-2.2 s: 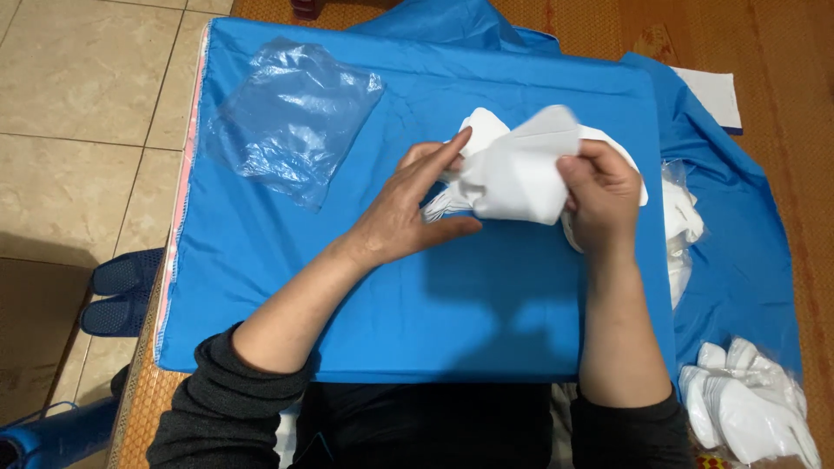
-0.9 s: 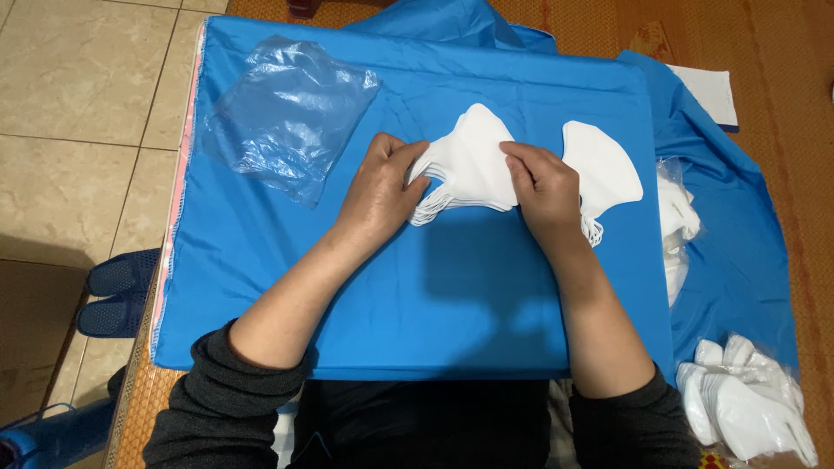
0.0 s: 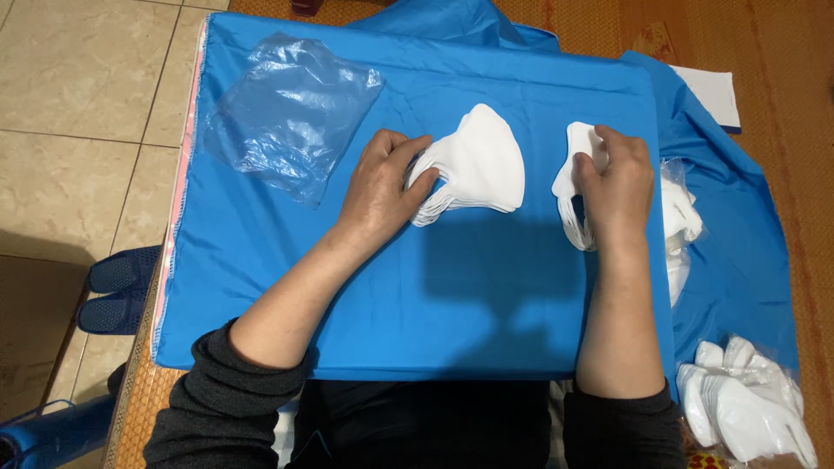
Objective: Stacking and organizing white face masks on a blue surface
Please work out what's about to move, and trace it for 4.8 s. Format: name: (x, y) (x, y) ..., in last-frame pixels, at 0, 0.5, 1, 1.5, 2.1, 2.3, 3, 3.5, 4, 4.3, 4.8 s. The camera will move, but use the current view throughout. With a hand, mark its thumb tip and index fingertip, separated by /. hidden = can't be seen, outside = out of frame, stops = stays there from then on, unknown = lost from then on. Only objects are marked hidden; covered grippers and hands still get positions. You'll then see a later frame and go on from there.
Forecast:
white folded face mask: (593, 167) (593, 167) (593, 167) (593, 167) (592, 168) (593, 169) (591, 169) (583, 179) (518, 175) (496, 154) (484, 154)
left hand: (432, 170)/(427, 140) (434, 173)/(429, 142) (434, 175)/(433, 145) (434, 173)/(432, 143) (434, 175)/(431, 144) (434, 173)/(433, 143) (432, 172)/(431, 142) (446, 175)/(440, 136) (478, 223)/(480, 148) (432, 166)/(439, 125) (420, 167)/(431, 134)
right hand: (583, 156)/(601, 128) (589, 162)/(614, 126) (592, 163)/(619, 130) (598, 160)/(616, 135) (599, 161)/(620, 143) (598, 160)/(621, 146) (600, 161)/(620, 142) (605, 155)/(610, 149) (555, 161)/(560, 152) (531, 158)/(546, 115) (525, 148)/(516, 138)

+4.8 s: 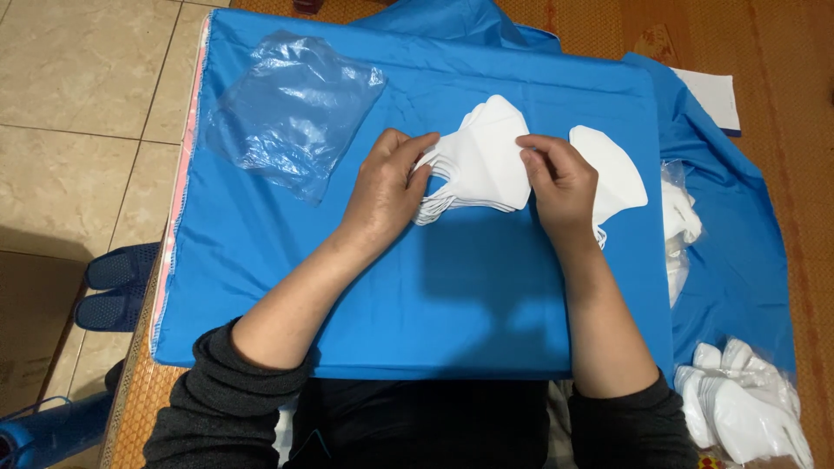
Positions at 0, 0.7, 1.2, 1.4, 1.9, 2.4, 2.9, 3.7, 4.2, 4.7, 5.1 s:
white folded face mask: (607, 172) (607, 172) (595, 169) (596, 171) (594, 171) (590, 183) (590, 182) (581, 180) (524, 206) (482, 199) (467, 186)
small stack of white face masks: (606, 176) (606, 176) (606, 176) (606, 176) (592, 178) (589, 187) stops
left hand: (423, 167)/(435, 134) (419, 174)/(426, 142) (429, 172)/(425, 138) (431, 172)/(426, 139) (429, 170)/(426, 139) (430, 170)/(426, 140) (431, 171)/(427, 140) (435, 176)/(431, 145) (464, 201)/(462, 149) (481, 225)/(470, 139) (449, 173)/(455, 139)
right hand: (529, 148)/(520, 139) (515, 154)/(508, 143) (593, 142)/(591, 126) (587, 149)/(593, 128) (585, 158)/(613, 128) (598, 156)/(601, 147) (595, 161)/(603, 142) (598, 148)/(599, 143) (564, 162)/(567, 157) (527, 166)/(526, 162) (499, 186)/(508, 146)

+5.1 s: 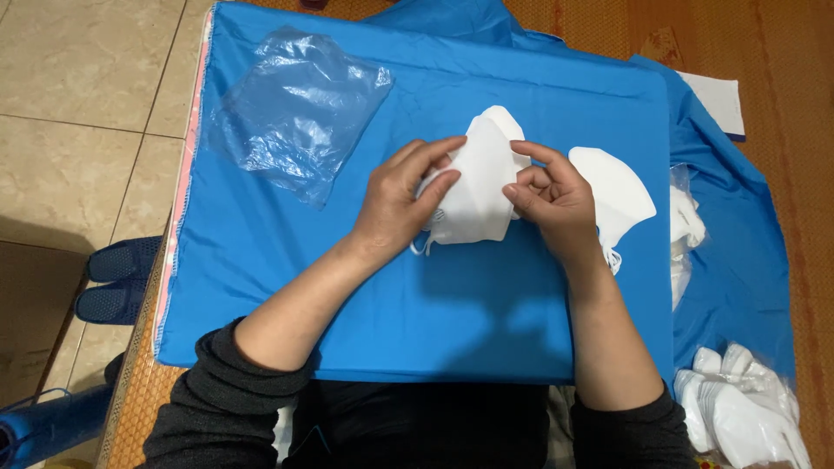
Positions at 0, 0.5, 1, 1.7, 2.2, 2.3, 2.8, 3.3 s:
white folded face mask: (476, 186) (494, 157) stops
left hand: (456, 172)/(463, 137) (436, 168)/(445, 129) (423, 182)/(429, 141) (443, 174)/(427, 135) (443, 172)/(425, 134) (443, 173)/(425, 135) (443, 172)/(426, 134) (443, 173)/(428, 129)
right hand: (507, 186)/(517, 145) (531, 159)/(534, 138) (522, 155)/(511, 144) (615, 174)/(629, 132) (613, 173)/(611, 144) (610, 174)/(614, 144) (609, 167)/(625, 156) (610, 169)/(621, 150)

